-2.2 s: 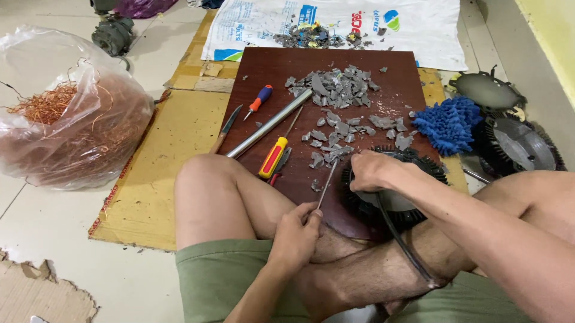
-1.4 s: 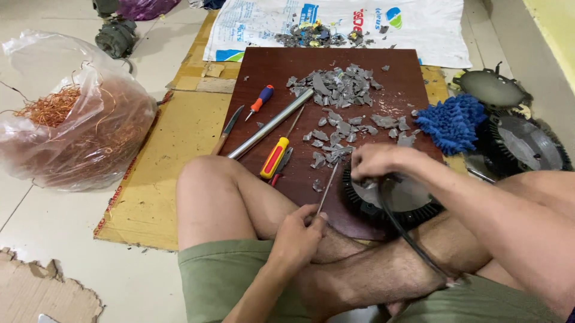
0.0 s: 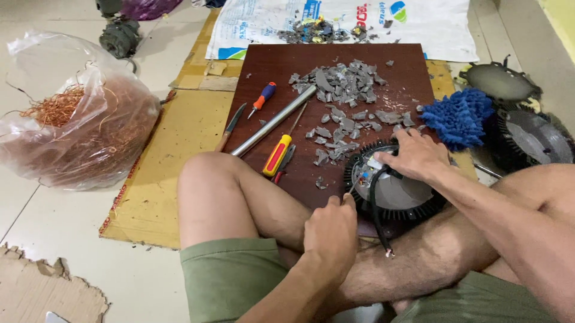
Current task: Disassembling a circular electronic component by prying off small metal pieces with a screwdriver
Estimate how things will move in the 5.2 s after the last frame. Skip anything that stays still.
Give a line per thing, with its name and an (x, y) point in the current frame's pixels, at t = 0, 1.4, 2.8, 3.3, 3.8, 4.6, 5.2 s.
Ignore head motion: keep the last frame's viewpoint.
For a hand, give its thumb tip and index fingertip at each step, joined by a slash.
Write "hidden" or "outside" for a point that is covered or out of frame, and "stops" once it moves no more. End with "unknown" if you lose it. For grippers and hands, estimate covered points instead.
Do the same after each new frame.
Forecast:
round black finned housing with cable: (396, 182) (399, 186) (398, 184) (396, 188) (402, 182) (400, 171) (399, 169)
long screwdriver with dark blue handle: (349, 192) hidden (343, 188) (336, 195) (335, 200) (329, 192) (324, 191)
left hand: (341, 217)/(346, 202) (350, 200)/(353, 203) (333, 197)/(342, 191) (329, 205)/(338, 199) (326, 217)/(329, 204) (320, 211)/(324, 206) (319, 212)/(318, 199)
right hand: (375, 155)/(395, 138) (377, 154)/(395, 141) (380, 147)/(396, 138) (355, 151)/(368, 146) (400, 166)/(399, 163) (400, 132)/(419, 142) (392, 150)/(402, 144)

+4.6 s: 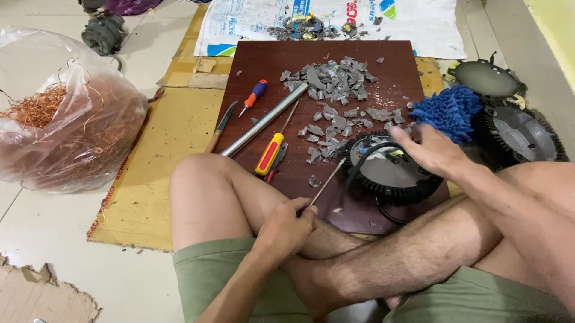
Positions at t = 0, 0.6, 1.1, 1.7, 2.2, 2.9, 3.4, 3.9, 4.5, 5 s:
round black finned housing with cable: (392, 168) (390, 166) (389, 169) (387, 170) (386, 170) (383, 170) (380, 179) (380, 177) (380, 176) (376, 180)
long screwdriver with dark blue handle: (322, 190) (317, 190) (350, 186) (358, 180) (364, 176) (358, 187) (354, 196) (351, 193) (344, 179) (322, 189)
left hand: (314, 210)/(317, 205) (312, 211)/(311, 198) (338, 204)/(346, 206) (350, 168)/(341, 167) (363, 192)/(366, 191) (348, 189)/(347, 185) (337, 215)/(338, 217) (339, 231)/(344, 225) (330, 193)/(338, 183) (310, 201)/(317, 196)
right hand: (391, 129)/(410, 139) (384, 147)/(394, 141) (383, 147)/(410, 133) (396, 139)/(410, 134) (399, 140)/(412, 137) (397, 141)/(410, 134) (392, 149)/(406, 144) (392, 149)/(406, 138) (395, 149)/(406, 143) (348, 187)/(353, 169)

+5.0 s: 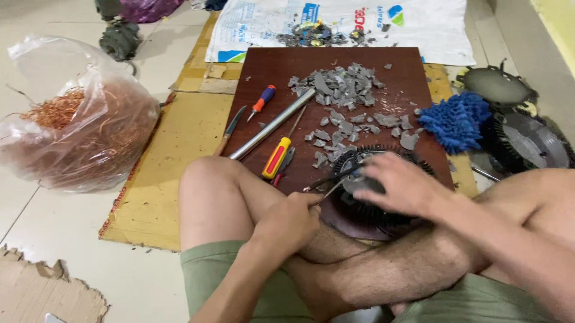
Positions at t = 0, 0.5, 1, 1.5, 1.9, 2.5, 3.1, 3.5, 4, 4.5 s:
long screwdriver with dark blue handle: (327, 194) (330, 194) (328, 198) (326, 206) (323, 206) (347, 215) (354, 224) (360, 219) (369, 212) (376, 193)
left hand: (315, 206)/(323, 201) (316, 210)/(325, 202) (319, 220)/(323, 204) (314, 229)/(323, 208) (304, 234)/(319, 209) (320, 231)/(344, 226) (325, 266)/(343, 250) (335, 257)/(350, 230) (350, 238)/(368, 224) (369, 217)/(373, 206)
right hand: (353, 192)/(359, 175) (360, 199)/(365, 181) (363, 162)/(362, 168) (355, 179)/(363, 186) (351, 173)/(355, 184) (391, 148)/(411, 146) (384, 146)/(395, 149) (386, 148)/(401, 145) (394, 144)/(407, 140) (391, 150)/(407, 148)

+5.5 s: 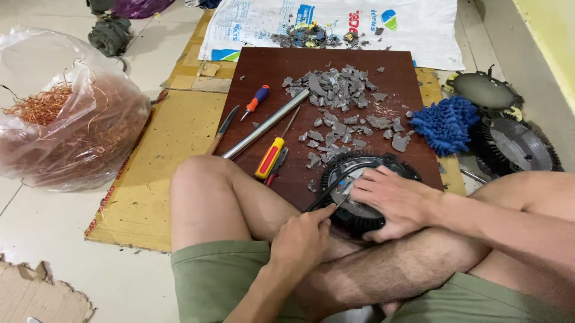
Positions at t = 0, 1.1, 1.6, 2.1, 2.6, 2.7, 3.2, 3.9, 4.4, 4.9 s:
round black finned housing with cable: (370, 191) (378, 193) (378, 191) (379, 192) (379, 186) (344, 194) (382, 171) (386, 168) (385, 165) (393, 168)
long screwdriver with dark blue handle: (338, 205) (339, 205) (356, 216) (371, 217) (351, 199) (347, 196) (327, 177) (331, 166) (341, 199) (357, 201)
left hand: (325, 224)/(334, 206) (333, 226)/(338, 205) (338, 230)/(347, 240) (354, 250)/(356, 249) (369, 245)/(368, 215) (344, 202)/(344, 200) (339, 196)/(338, 189) (322, 191)/(331, 183) (344, 227)/(345, 225) (345, 217)/(343, 236)
right hand: (367, 242)/(360, 205) (382, 139)/(399, 162) (387, 152)/(401, 155) (381, 153)/(396, 153) (387, 150)/(394, 156) (352, 154)/(360, 160) (406, 138)/(420, 149) (407, 139)/(423, 152) (397, 167)/(380, 153) (389, 173)/(396, 167)

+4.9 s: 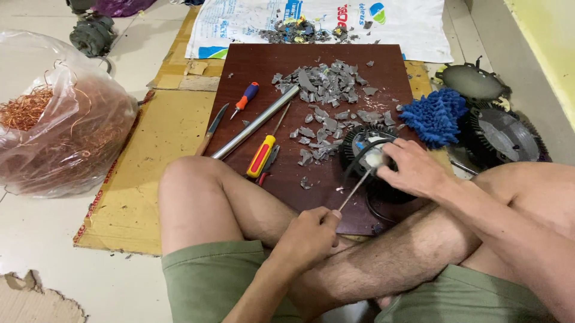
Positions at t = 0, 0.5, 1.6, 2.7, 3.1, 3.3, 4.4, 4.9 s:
round black finned housing with cable: (385, 163) (385, 164) (373, 171) (387, 179) (386, 178) (383, 177) (388, 177) (386, 181)
long screwdriver with dark blue handle: (349, 197) (353, 197) hidden (339, 186) (341, 176) (342, 175) (345, 172) (346, 172)
left hand: (338, 214)/(336, 233) (342, 214)/(340, 226) (321, 202)/(324, 206) (320, 201)/(324, 203) (329, 179)/(317, 183) (333, 186)/(325, 188) (330, 198)/(340, 187) (348, 183)/(349, 184)
right hand: (381, 168)/(387, 162) (401, 165)/(397, 158) (395, 142)/(413, 146) (371, 152)/(404, 153) (374, 145)/(404, 150) (372, 145)/(402, 149) (384, 146)/(410, 155) (381, 147)/(404, 151)

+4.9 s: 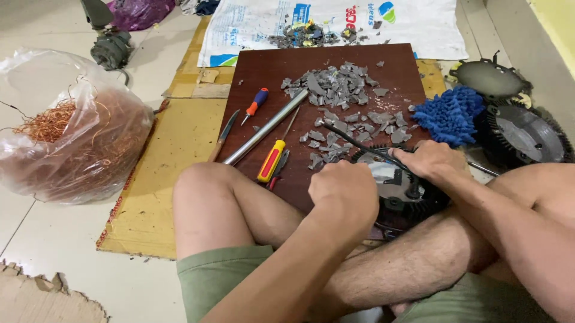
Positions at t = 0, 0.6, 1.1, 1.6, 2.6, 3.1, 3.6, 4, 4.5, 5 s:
round black finned housing with cable: (396, 185) (396, 182) (395, 183) (396, 184) (396, 188) (396, 188) (396, 186) (392, 184) (385, 182) (371, 174)
long screwdriver with dark blue handle: (354, 177) (355, 177) hidden hidden (309, 174) (307, 180) (321, 192) (331, 191) (304, 178) (314, 188)
left hand: (355, 188)/(357, 189) (351, 205)/(346, 191) (353, 195)/(349, 190) (337, 188)/(340, 188) (310, 187)/(309, 173) (311, 190)/(311, 176) (313, 207)/(316, 200) (319, 203)/(326, 195) (299, 192)/(298, 185) (302, 199)/(307, 192)
right hand: (390, 149)/(415, 153) (391, 150)/(415, 153) (389, 153)/(411, 154) (387, 151)/(409, 155) (366, 160)/(374, 150) (360, 120)/(384, 109) (390, 156)/(417, 153) (395, 150)/(409, 150) (358, 173)/(388, 155) (360, 161)/(368, 170)

